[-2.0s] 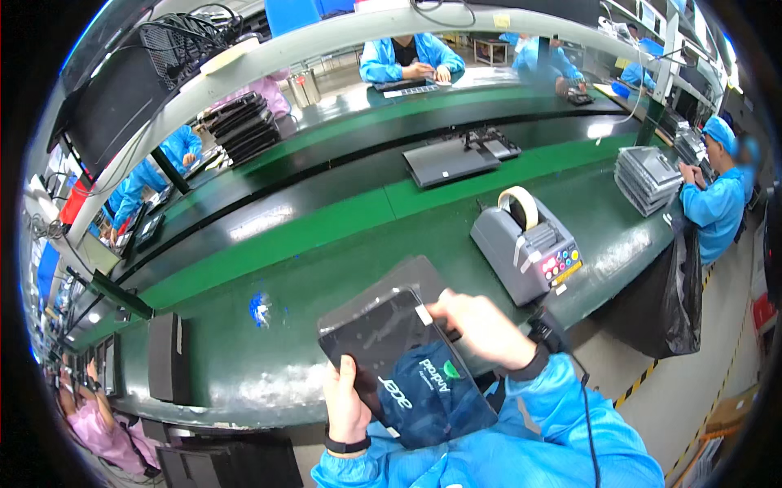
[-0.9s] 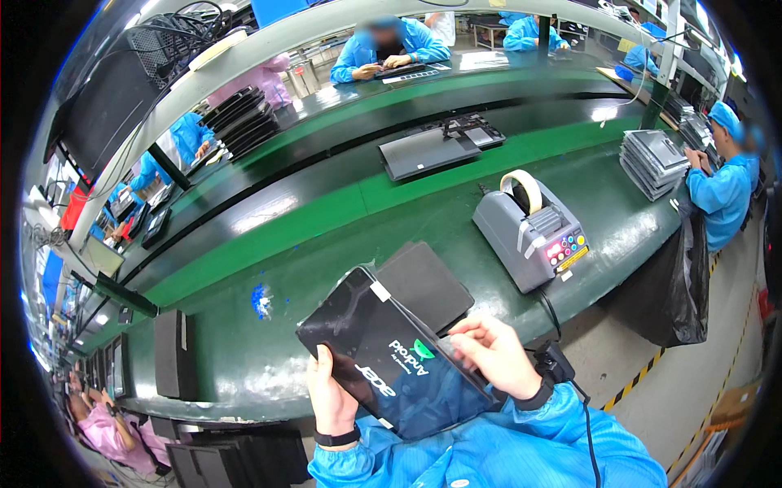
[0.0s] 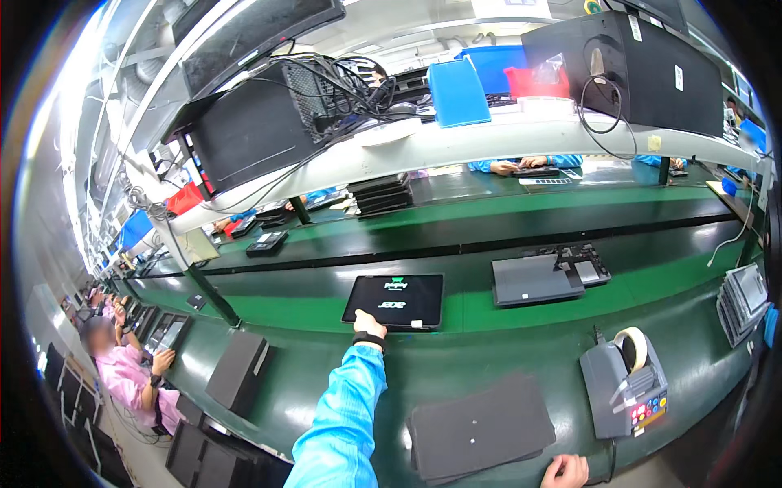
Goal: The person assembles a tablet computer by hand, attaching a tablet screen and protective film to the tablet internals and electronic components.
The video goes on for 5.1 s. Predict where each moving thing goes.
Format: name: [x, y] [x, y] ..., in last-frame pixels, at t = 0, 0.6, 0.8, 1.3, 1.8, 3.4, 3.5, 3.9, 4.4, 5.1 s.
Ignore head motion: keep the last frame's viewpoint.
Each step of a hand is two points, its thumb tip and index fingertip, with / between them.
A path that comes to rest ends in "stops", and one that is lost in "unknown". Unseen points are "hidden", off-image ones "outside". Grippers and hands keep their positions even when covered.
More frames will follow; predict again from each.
black Acer tablet: [393, 301] [240, 336] stops
tablet screen panel with silver back: [535, 279] [535, 279] [519, 277] [527, 275] [543, 297] [417, 484] [421, 481] [429, 477] [427, 479] [435, 472]
tablet chassis with electronics: [584, 264] [584, 264] [584, 264] [564, 245] [584, 265] [452, 438] stops
left hand: [365, 314]/[362, 311] [427, 301]/[421, 301] [474, 282]/[471, 290] [497, 271]/[496, 273] [474, 281]/[473, 281] [409, 433]/[406, 437] [408, 433]/[405, 437] [419, 428]/[406, 431] [420, 430]/[412, 427] [352, 358]/[346, 357]

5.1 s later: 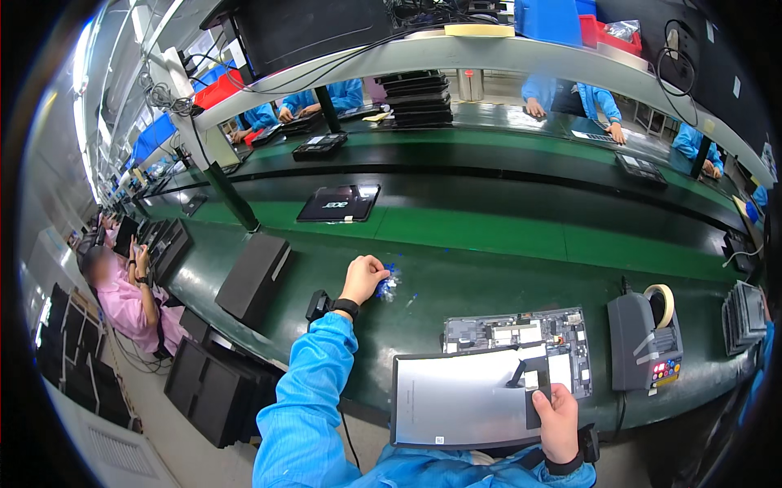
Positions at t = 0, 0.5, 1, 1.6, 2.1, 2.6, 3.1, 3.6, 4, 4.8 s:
tablet screen panel with silver back: [470, 396] [427, 365] [527, 343] [518, 364] [516, 362] [531, 361] [526, 353] [527, 358] [524, 359] [538, 364]
tablet chassis with electronics: [525, 334] [525, 334] [525, 334] [525, 334] [498, 344] [513, 376] [531, 384] [554, 384] [566, 383] [615, 388]
left hand: [384, 268]/[377, 266] [376, 303]/[412, 287] [533, 303]/[515, 310] [441, 342]/[433, 353] [453, 354]/[445, 364] [462, 359]/[441, 369] [466, 344]/[427, 312] [465, 353]/[435, 333] [461, 353]/[437, 334] [458, 358]/[433, 339]
right hand: [537, 394]/[538, 391] [511, 383]/[491, 384] [636, 353]/[602, 349] [591, 345]/[582, 354] [590, 343]/[598, 339] [601, 338]/[605, 337] [595, 344]/[598, 339] [591, 350]/[594, 345] [585, 354]/[592, 343] [629, 320]/[627, 322]

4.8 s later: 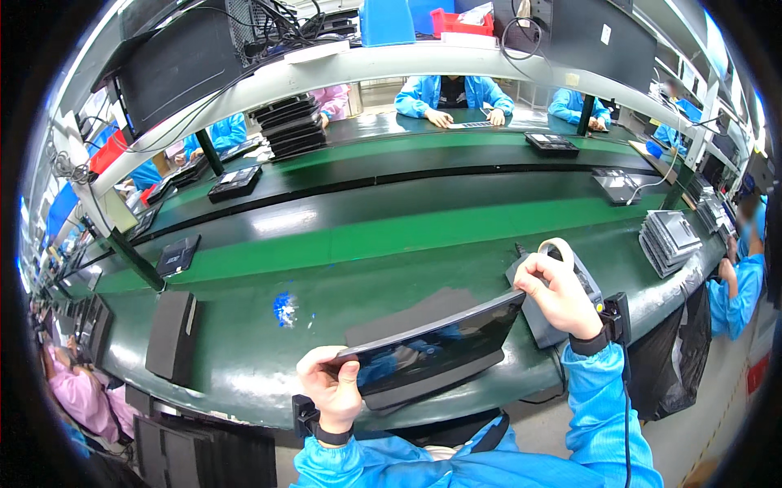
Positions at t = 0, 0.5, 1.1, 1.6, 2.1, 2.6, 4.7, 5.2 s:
tablet screen panel with silver back: [434, 348] [431, 345] [408, 355] [420, 345] [420, 343] [387, 371] [433, 365] [449, 379]
tablet chassis with electronics: [434, 349] [431, 347] [399, 359] [422, 345] [421, 342] [367, 379] [442, 366] [469, 378]
left hand: [355, 363]/[325, 351] [355, 367]/[324, 356] [362, 361]/[334, 350] [344, 358]/[317, 347] [347, 355]/[322, 345] [361, 347]/[337, 335] [388, 349]/[389, 342] [395, 361]/[392, 354]
right hand: [517, 281]/[517, 283] [498, 270]/[497, 268] [440, 312]/[443, 306] [581, 261]/[576, 259] [597, 331]/[593, 336] [379, 351]/[380, 338] [478, 362]/[471, 360] [512, 306]/[505, 319]

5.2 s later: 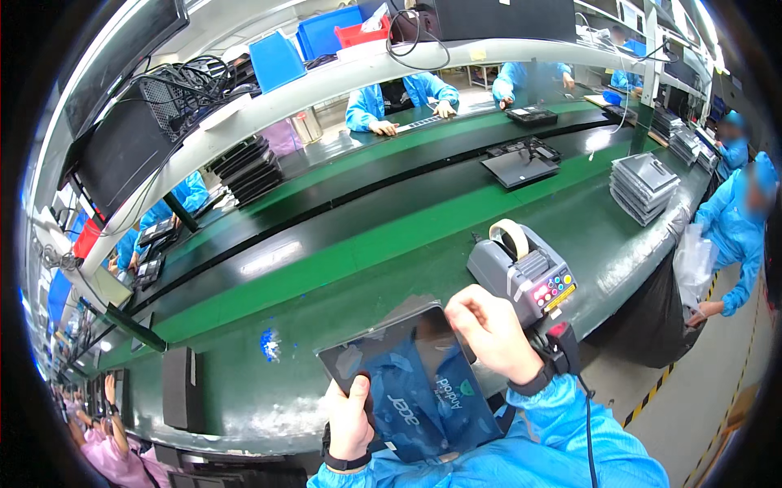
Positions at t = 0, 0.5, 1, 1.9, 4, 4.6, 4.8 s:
tablet screen panel with silver back: [411, 384] [408, 392] [394, 393] [384, 390] [320, 240] [255, 253] [255, 253]
tablet chassis with electronics: [411, 384] [408, 392] [394, 393] [384, 390] [320, 240] [255, 253] [255, 253]
stack of dark foam sheets: [409, 305] [409, 305] [409, 305] [409, 305] [409, 305] [378, 354] [357, 353]
left hand: [360, 374]/[360, 368] [350, 378]/[355, 370] [330, 378]/[337, 377] [351, 375]/[354, 360] [271, 270]/[274, 260] [334, 377]/[333, 377] [356, 385]/[316, 368]
right hand: [453, 304]/[452, 317] [427, 300]/[433, 322] [545, 308]/[543, 312] [421, 332]/[441, 330] [507, 358]/[503, 352] [440, 328]/[454, 315] [436, 330]/[456, 286]

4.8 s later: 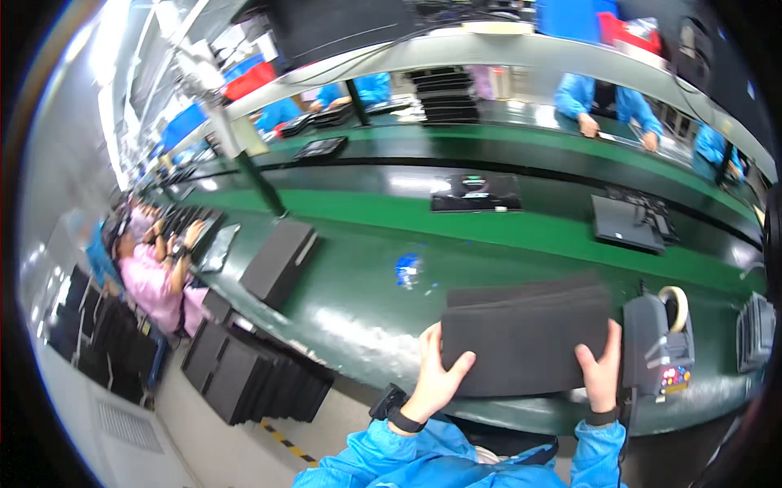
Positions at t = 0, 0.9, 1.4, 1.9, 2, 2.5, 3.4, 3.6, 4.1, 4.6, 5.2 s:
tablet screen panel with silver back: [626, 224] [626, 224] [626, 224] [626, 224] [626, 224] [626, 224] [604, 180] [602, 177] [631, 196] [510, 362] [488, 378]
tablet chassis with electronics: [650, 207] [650, 207] [650, 207] [650, 207] [650, 207] [650, 207] [608, 193] [604, 193] [605, 212] [545, 323] [524, 334]
stack of dark foam sheets: [525, 339] [246, 256] [261, 249] stops
left hand: [474, 358]/[444, 320] [223, 273]/[239, 277] [227, 264]/[244, 271] [312, 249]/[321, 240] [418, 265]/[425, 255] [539, 223]/[539, 226] [559, 198]/[543, 201] [560, 197]/[554, 198] [534, 215]/[532, 215] [474, 371]/[469, 362] [458, 413]/[469, 411]
right hand: [576, 350]/[608, 318] [606, 332]/[613, 320] [609, 337]/[613, 325] [594, 334]/[593, 329] [595, 336]/[594, 331] [577, 343]/[576, 341] [580, 341]/[578, 338] [579, 341]/[578, 337] [582, 339]/[582, 335] [556, 388]/[561, 390] [551, 414]/[544, 421]

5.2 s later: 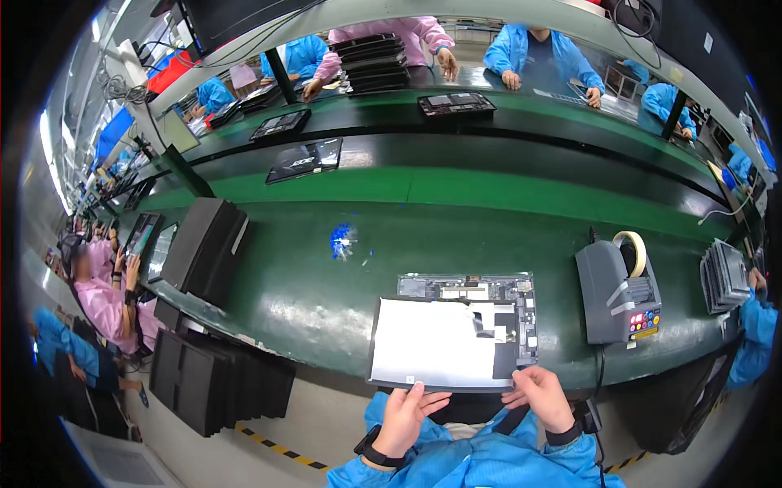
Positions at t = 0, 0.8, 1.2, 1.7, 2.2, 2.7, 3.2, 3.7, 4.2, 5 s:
tablet screen panel with silver back: [442, 344] [424, 356] [432, 352] [434, 352] [431, 351] [431, 347] [409, 350] [464, 270] [473, 342] [455, 319]
left hand: [419, 385]/[431, 380] [400, 311]/[399, 311] [408, 313]/[398, 317] [414, 315]/[407, 312] [353, 240]/[348, 240] [344, 241]/[336, 241] [321, 260]/[327, 246] [428, 238]/[437, 256] [469, 272]/[459, 264] [405, 316]/[396, 321]
right hand: [517, 374]/[512, 382] [498, 362]/[490, 366] [500, 356]/[493, 359] [502, 355]/[495, 357] [500, 356]/[494, 358] [502, 356]/[496, 358] [499, 353]/[484, 354] [452, 365]/[429, 375] [543, 314]/[537, 312] [530, 293]/[530, 296]

